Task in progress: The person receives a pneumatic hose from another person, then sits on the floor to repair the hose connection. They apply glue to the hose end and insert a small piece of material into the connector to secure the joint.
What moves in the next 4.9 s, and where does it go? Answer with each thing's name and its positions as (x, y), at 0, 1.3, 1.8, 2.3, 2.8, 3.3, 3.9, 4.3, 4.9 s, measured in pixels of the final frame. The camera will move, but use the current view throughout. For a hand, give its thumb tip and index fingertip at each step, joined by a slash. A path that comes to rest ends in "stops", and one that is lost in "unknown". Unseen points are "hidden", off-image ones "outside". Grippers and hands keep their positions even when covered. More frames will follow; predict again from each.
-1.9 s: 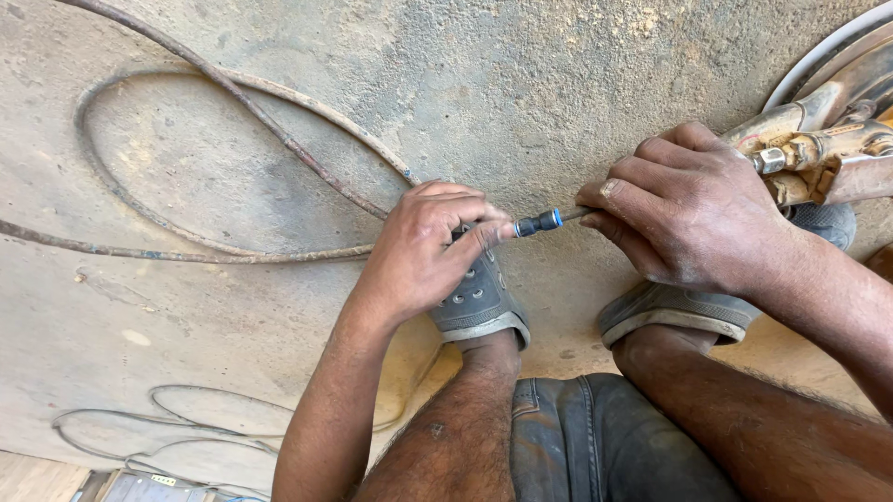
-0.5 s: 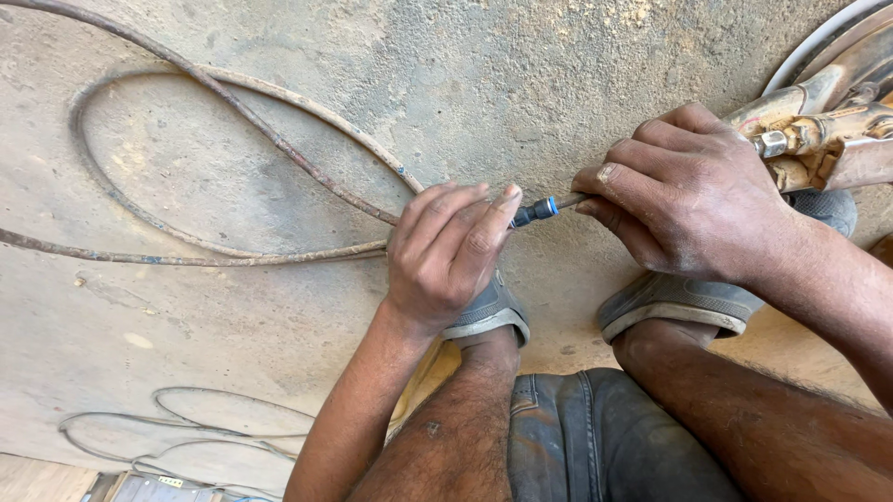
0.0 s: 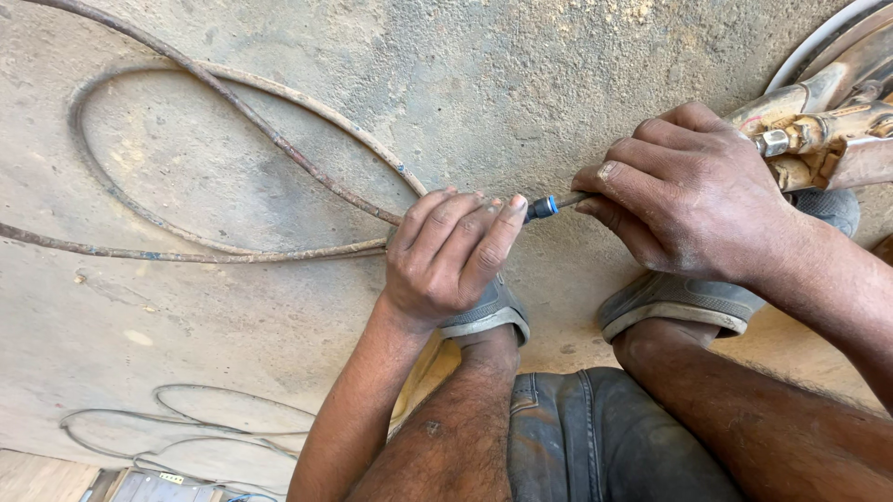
left hand: (516, 223)/(523, 203) (496, 226)/(492, 207) (437, 226)/(454, 217) (411, 225)/(442, 260) (421, 225)/(439, 246) (553, 227)/(532, 180) (550, 210)/(546, 172) (552, 212)/(544, 188) (560, 214)/(543, 190)
right hand: (594, 209)/(590, 181) (589, 209)/(590, 186) (586, 200)/(590, 179) (588, 204)/(588, 181) (586, 206)/(587, 183) (586, 207)/(576, 179) (588, 203)/(583, 169) (582, 211)/(581, 180) (563, 214)/(582, 209)

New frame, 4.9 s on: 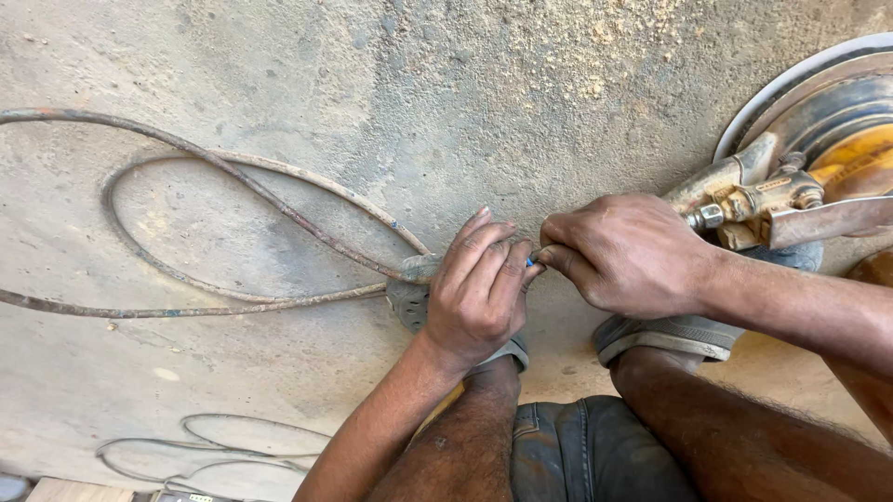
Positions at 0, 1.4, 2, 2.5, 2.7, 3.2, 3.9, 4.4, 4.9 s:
pneumatic hose with blue connector: (530, 261) (520, 249) (529, 264) (534, 272) (534, 270) (519, 256) (531, 274) (545, 288) (552, 279)
left hand: (542, 262)/(525, 242) (528, 259)/(517, 232) (530, 273)/(520, 246) (535, 280)/(522, 252) (530, 274)/(522, 254) (529, 271)/(516, 243) (537, 269)/(524, 258) (537, 284)/(530, 273) (546, 283)/(528, 274)
right hand: (546, 261)/(565, 253) (601, 246)/(602, 220) (566, 278)/(538, 246) (562, 281)/(562, 267) (552, 272)/(565, 268) (562, 260)/(564, 235) (561, 273)/(554, 251) (572, 294)/(560, 263) (576, 288)/(568, 262)

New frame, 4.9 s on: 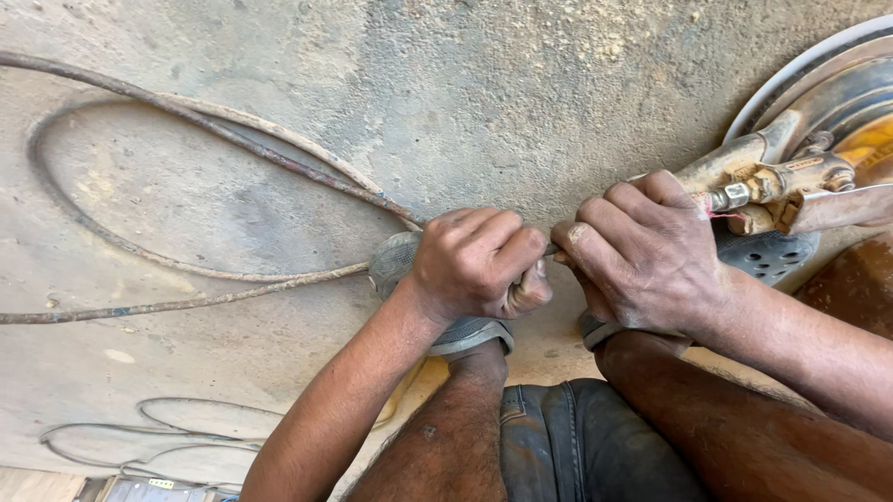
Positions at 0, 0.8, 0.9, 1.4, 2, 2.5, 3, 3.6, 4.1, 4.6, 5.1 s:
pneumatic hose with blue connector: (548, 250) (550, 221) (553, 219) (548, 219) (500, 230) (504, 233) (520, 238) (522, 239) (497, 224) (490, 212) (494, 222)
left hand: (543, 254)/(523, 244) (532, 229)/(517, 236) (533, 225)/(521, 237) (531, 232)/(516, 239) (517, 244)/(497, 183) (514, 246)/(507, 218) (518, 244)/(518, 230) (519, 241)/(516, 220) (504, 232)/(501, 207) (504, 219)/(493, 195) (510, 231)/(491, 209)
right hand: (572, 260)/(566, 232) (567, 223)/(568, 210) (566, 223)/(572, 213) (564, 224)/(587, 244) (552, 235)/(557, 207) (554, 240)/(543, 209) (552, 242)/(544, 216) (538, 232)/(561, 240) (581, 227)/(586, 188) outside outside

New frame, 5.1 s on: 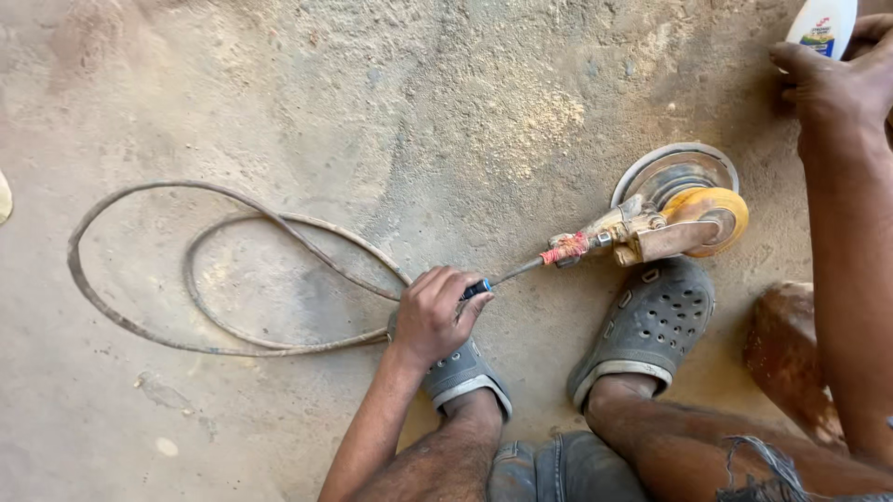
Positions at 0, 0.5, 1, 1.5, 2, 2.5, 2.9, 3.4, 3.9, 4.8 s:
pneumatic hose with blue connector: (477, 289) (478, 286) (435, 293) (394, 290) (448, 277) (448, 277) (488, 250) (450, 281) (376, 289) (273, 327)
yellow pneumatic orbital sander: (677, 212) (677, 210) (672, 214) (587, 113) (594, 108) (594, 108) (594, 108) (634, 80) (676, 98) (514, 219)
white glue bottle: (823, 25) (874, 150) outside (782, 180) (772, 159) (780, 156) stops
left hand: (490, 296)/(475, 281) (614, 289)/(619, 225) (597, 261)/(582, 244) (536, 209)/(518, 198) (424, 231)/(424, 213) (416, 243)/(421, 234) (516, 244)/(498, 217) (567, 196)/(539, 191) (506, 240)/(482, 230) (470, 229)/(431, 237)
right hand: (772, 46)/(842, 18) (807, 174)/(867, 142) (827, 225)/outside (736, 181)/(781, 173) (735, 150)/(797, 134) (773, 208)/(823, 204) (630, 139)/(696, 85) (629, 112)/(690, 58) (726, 128)/(722, 68) (670, 142)/(570, 149)

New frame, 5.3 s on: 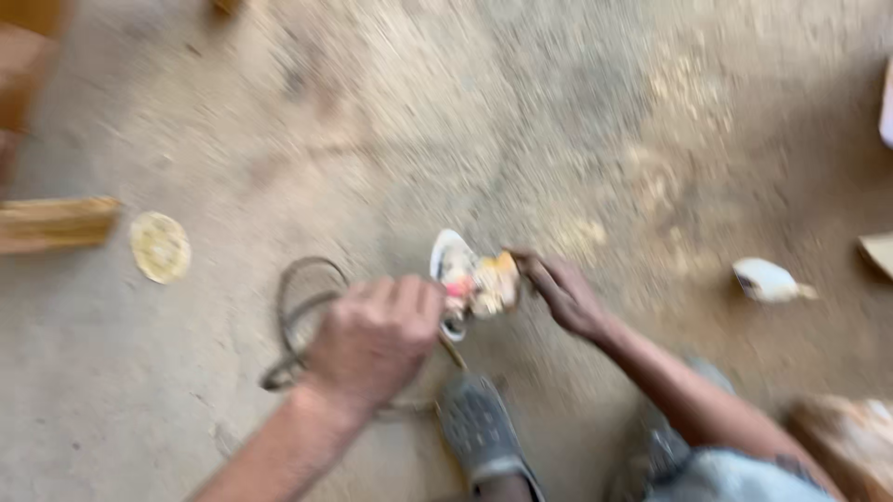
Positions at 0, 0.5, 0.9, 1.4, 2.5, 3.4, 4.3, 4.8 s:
pneumatic hose with blue connector: (290, 360) (314, 361) (323, 358) (344, 370) (354, 369) (366, 367) (414, 305) (574, 342)
yellow pneumatic orbital sander: (472, 279) (501, 239) (490, 279) (502, 257) (514, 258) (523, 269) (493, 157) (493, 157)
left hand: (426, 303)/(411, 311) (458, 289)/(428, 301) (447, 279)/(427, 285) (472, 303)/(446, 299) (484, 317)/(458, 301) (490, 298)/(465, 289) (510, 294)/(495, 287) (482, 307)/(486, 308)
right hand: (533, 267)/(513, 249) (602, 215)/(587, 212) (549, 321)/(540, 342) (569, 256)/(559, 221) (534, 298)/(551, 252) (508, 372)/(531, 325) (588, 292)/(568, 242) (688, 270)/(688, 219)

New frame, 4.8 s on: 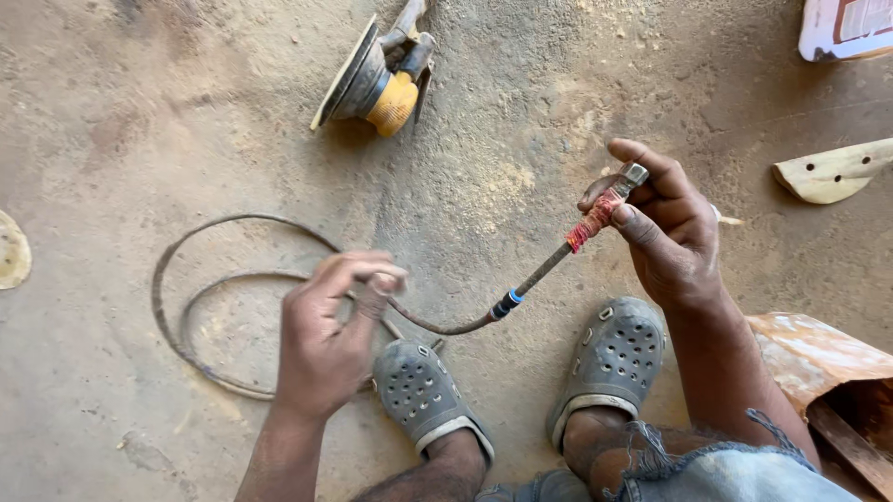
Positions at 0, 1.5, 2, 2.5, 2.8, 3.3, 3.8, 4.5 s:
pneumatic hose with blue connector: (505, 304) (479, 354) (454, 264) (498, 307) (500, 305) (511, 309) (487, 320) (481, 377)
left hand: (394, 280)/(404, 278) (401, 272)/(414, 208) (441, 334)/(431, 306) (411, 412)/(414, 370) (466, 351)/(470, 339) (487, 346)/(485, 327) (458, 342)/(463, 324) (443, 391)/(461, 371)
right hand: (620, 212)/(618, 153) (482, 335)/(457, 308) (473, 317)/(467, 269) (487, 270)/(486, 250) (481, 270)/(481, 246) (538, 282)/(535, 243) (490, 326)/(473, 298) (486, 385)/(483, 357)

